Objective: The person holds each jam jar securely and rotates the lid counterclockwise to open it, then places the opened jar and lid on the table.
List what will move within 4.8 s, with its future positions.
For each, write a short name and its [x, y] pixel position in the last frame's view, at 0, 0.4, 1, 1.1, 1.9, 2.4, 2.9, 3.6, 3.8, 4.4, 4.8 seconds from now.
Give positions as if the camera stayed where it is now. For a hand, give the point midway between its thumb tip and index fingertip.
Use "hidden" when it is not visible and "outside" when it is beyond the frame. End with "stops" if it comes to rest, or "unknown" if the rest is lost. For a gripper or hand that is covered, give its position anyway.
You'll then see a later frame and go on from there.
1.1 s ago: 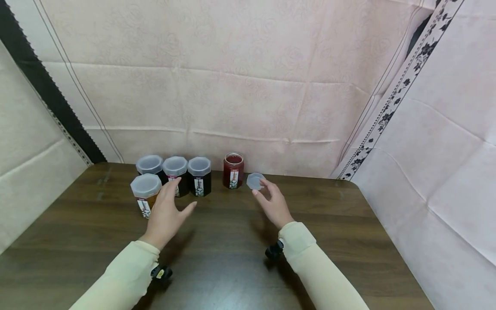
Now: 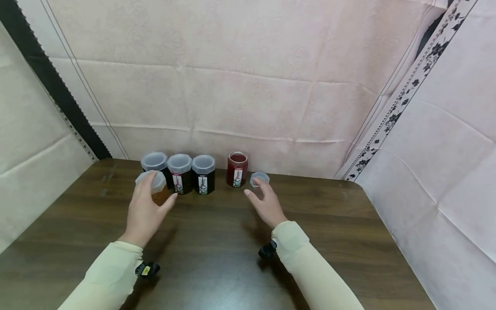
left hand: [165, 184] [157, 185] [144, 189] [143, 190] [143, 194] [146, 194] [149, 193] [151, 192] [152, 192] [154, 190] [156, 190]
right hand: [247, 184] [241, 186] [232, 188] [231, 188] [221, 189] [213, 190] [205, 190] [197, 192] [195, 192] unknown

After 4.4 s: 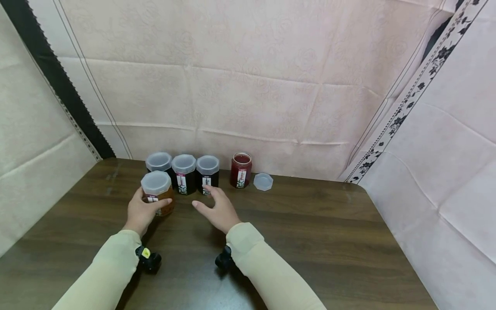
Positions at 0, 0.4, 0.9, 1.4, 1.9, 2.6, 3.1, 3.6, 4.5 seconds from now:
orange jam jar: [159, 198] [162, 198] [167, 201] [176, 203] [187, 204] [203, 208] [209, 209] [213, 210] [220, 212]
translucent plastic jar lid: [156, 182] [159, 182] [165, 184] [174, 186] [185, 187] [202, 190] [210, 193] [215, 194] [221, 195]
left hand: [158, 190] [160, 190] [166, 193] [175, 195] [186, 195] [201, 199] [208, 201] [214, 203] [218, 204]

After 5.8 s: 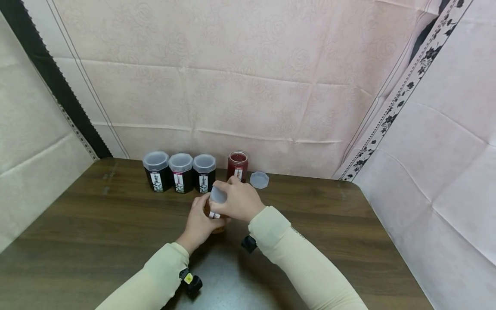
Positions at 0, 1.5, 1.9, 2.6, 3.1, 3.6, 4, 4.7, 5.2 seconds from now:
translucent plastic jar lid: [221, 195] [225, 199] [226, 201] [227, 204] [228, 205] [230, 205] [229, 199] stops
right hand: [211, 194] [215, 201] [216, 203] [218, 207] [218, 209] [219, 207] [218, 194] stops

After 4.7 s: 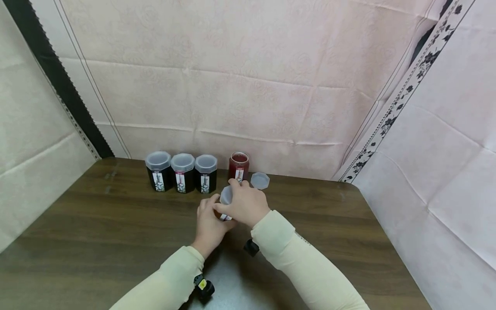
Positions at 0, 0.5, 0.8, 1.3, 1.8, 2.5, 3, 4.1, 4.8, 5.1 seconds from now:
orange jam jar: [228, 214] [228, 214] [227, 214] [227, 215] [228, 215] [227, 210] [227, 207] [227, 202] [227, 198] [226, 196]
translucent plastic jar lid: [230, 196] [230, 197] [229, 196] [230, 195] [232, 194] [241, 181] [246, 181] [261, 187] [264, 189] [265, 190]
left hand: [229, 207] [229, 207] [229, 207] [229, 208] [231, 210] [227, 206] [227, 203] [226, 199] [226, 195] [225, 194]
right hand: [221, 194] [222, 194] [221, 194] [221, 195] [223, 193] [232, 179] [237, 179] [252, 176] [258, 180] [260, 182]

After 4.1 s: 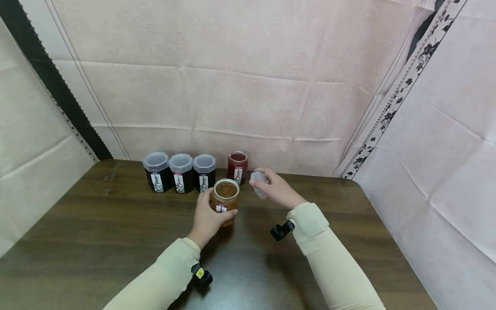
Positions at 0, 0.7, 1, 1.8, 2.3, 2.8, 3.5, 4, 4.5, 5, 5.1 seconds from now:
orange jam jar: [226, 201] [225, 198] [225, 196] [227, 191] [228, 190] [227, 190] [228, 186] [231, 186] stops
translucent plastic jar lid: [260, 186] [263, 188] [264, 188] stops
left hand: [225, 199] [225, 195] [224, 194] [226, 188] [227, 187] [226, 187] [227, 184] [230, 184] stops
right hand: [251, 175] [257, 179] [259, 181] [261, 185] [261, 188] [262, 189] stops

